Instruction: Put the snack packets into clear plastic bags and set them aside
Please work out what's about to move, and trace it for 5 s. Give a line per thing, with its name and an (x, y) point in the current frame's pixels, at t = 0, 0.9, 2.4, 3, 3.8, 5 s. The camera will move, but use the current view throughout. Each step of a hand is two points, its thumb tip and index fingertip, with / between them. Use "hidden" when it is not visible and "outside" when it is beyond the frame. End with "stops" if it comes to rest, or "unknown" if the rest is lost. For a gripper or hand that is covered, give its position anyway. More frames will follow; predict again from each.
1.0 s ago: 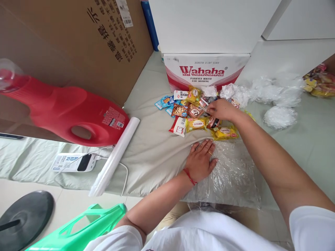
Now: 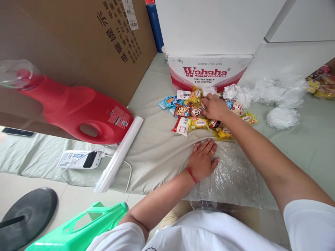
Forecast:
pink snack packet: hidden (238, 167) (221, 163) (218, 163) (218, 163) hidden
brown and white snack packet: hidden (210, 109) (210, 109) (210, 97) (237, 165) (232, 169)
left hand: (218, 160)/(217, 145) (214, 155)/(218, 145) (215, 156)/(214, 143) (220, 163)/(214, 143) (216, 158)/(221, 151) (223, 171)/(229, 167)
right hand: (203, 110)/(202, 102) (237, 172)/(230, 155) (225, 155)/(220, 144) (209, 100)/(213, 99) (240, 167)/(239, 167) (235, 142)/(239, 144)

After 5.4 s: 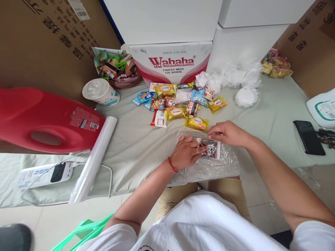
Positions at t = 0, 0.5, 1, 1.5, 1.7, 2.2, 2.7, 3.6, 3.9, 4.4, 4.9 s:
clear plastic bag: (214, 162) (207, 162) (203, 165) (206, 165) (207, 163) (201, 153) (190, 145) (206, 148) (207, 150) (189, 145) (198, 142)
brown and white snack packet: (209, 149) (208, 149) (207, 151) (209, 152) (208, 150) (206, 150) (203, 147) (210, 149) (211, 151) (197, 146) (197, 144)
left hand: (203, 153)/(208, 148) (205, 149)/(201, 135) (185, 158)/(187, 158) (200, 165)/(207, 161) (198, 161)/(204, 158) (193, 157)/(202, 158) (173, 138)/(172, 139) (204, 152)/(207, 142) (204, 153)/(208, 143) (182, 143)/(176, 135) (204, 144)/(206, 146)
right hand: (208, 138)/(208, 140) (215, 153)/(201, 150) (215, 154)/(202, 153) (216, 166)/(208, 159) (216, 179)/(212, 171) (209, 144)/(207, 144) (208, 143)/(208, 145) (219, 146)/(220, 143) (222, 146)/(223, 148) (202, 149)/(198, 142) (201, 152)/(196, 148)

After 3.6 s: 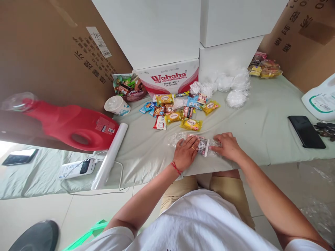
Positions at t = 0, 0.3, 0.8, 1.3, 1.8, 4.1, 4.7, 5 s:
clear plastic bag: (199, 145) (199, 146) (183, 142) (190, 139) (190, 141) hidden hidden hidden
brown and white snack packet: (202, 146) (202, 147) (190, 143) (190, 141) (190, 140) hidden hidden hidden
red plastic snack basket: (131, 89) (131, 89) (131, 89) (131, 89) (131, 89) (131, 89) (130, 94) (131, 100)
left hand: (197, 149)/(200, 140) (197, 149)/(201, 141) (178, 142)/(173, 135) (195, 141)/(198, 143) (204, 154)/(202, 144) (148, 122)/(145, 127) (140, 101)/(142, 103) (141, 111)/(145, 111)
right hand: (211, 143)/(214, 141) (212, 142)/(214, 144) (194, 146)/(192, 140) (194, 148)/(190, 145) (198, 135)/(201, 132) (249, 102)/(246, 106) (243, 123)/(242, 122) (244, 123)/(242, 122)

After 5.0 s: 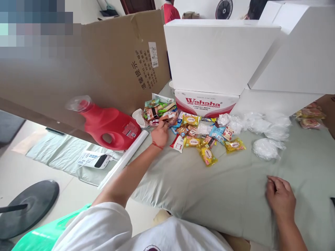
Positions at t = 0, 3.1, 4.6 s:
red plastic snack basket: (161, 114) (312, 124) (312, 124)
white paper cup: (139, 118) hidden outside
wad of folded plastic bags: hidden (183, 130) (190, 145)
left hand: (167, 127)/(169, 126) (184, 144)/(182, 145) (191, 152)/(186, 137)
right hand: (270, 182)/(267, 177) (287, 208)/(284, 207) (315, 148)/(315, 147)

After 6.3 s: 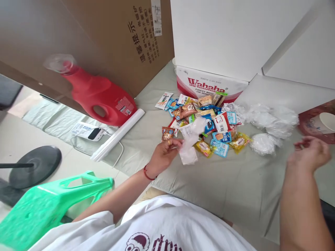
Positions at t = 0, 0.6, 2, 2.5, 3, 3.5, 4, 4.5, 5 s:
clear plastic bag: (187, 150) (203, 174) (207, 183) (199, 176) (202, 178) (213, 181) (223, 205) (231, 194) (224, 197)
left hand: (182, 149)/(180, 148) (190, 149)/(185, 152) (208, 185)/(203, 182) (188, 172)/(184, 170) (196, 180)/(192, 173) (180, 163)/(173, 163) (232, 184)/(224, 183) (200, 192)/(198, 193) (202, 191)/(209, 189)
right hand: (307, 136)/(300, 139) (218, 172)/(217, 172) (217, 188)/(219, 177) (233, 187)/(230, 187) (211, 180)/(211, 176) (240, 209)/(238, 204) (227, 223)/(221, 215) (252, 197)/(251, 196) (251, 216)/(251, 216)

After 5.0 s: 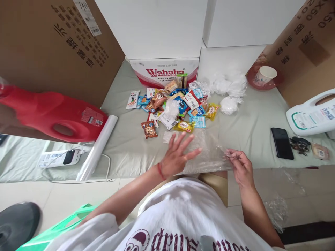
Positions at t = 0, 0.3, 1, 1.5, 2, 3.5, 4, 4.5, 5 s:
clear plastic bag: (208, 152) (219, 166) (224, 152) (209, 155) stops
light blue snack packet: (197, 121) (197, 121) (197, 121) (196, 120) (196, 119) (201, 146) (201, 146) (196, 143) (196, 143)
dark blue snack packet: (197, 112) (197, 112) (197, 112) (197, 112) (199, 115) (206, 157) hidden hidden hidden
red snack packet: hidden hidden hidden hidden hidden (192, 122) (192, 122) (192, 120) (200, 149)
left hand: (191, 155)/(194, 151) (209, 191)/(210, 189) (208, 151)/(209, 142) (201, 159)/(201, 145) (200, 158)/(200, 145) (193, 169)/(190, 142) unknown
right hand: (231, 156)/(233, 158) (228, 141)/(231, 142) (238, 131)/(235, 129) (198, 126)/(198, 118) (201, 116)/(199, 114) (213, 157)/(208, 158) (205, 142)/(200, 140) (194, 123)/(191, 116) (204, 156)/(200, 151)

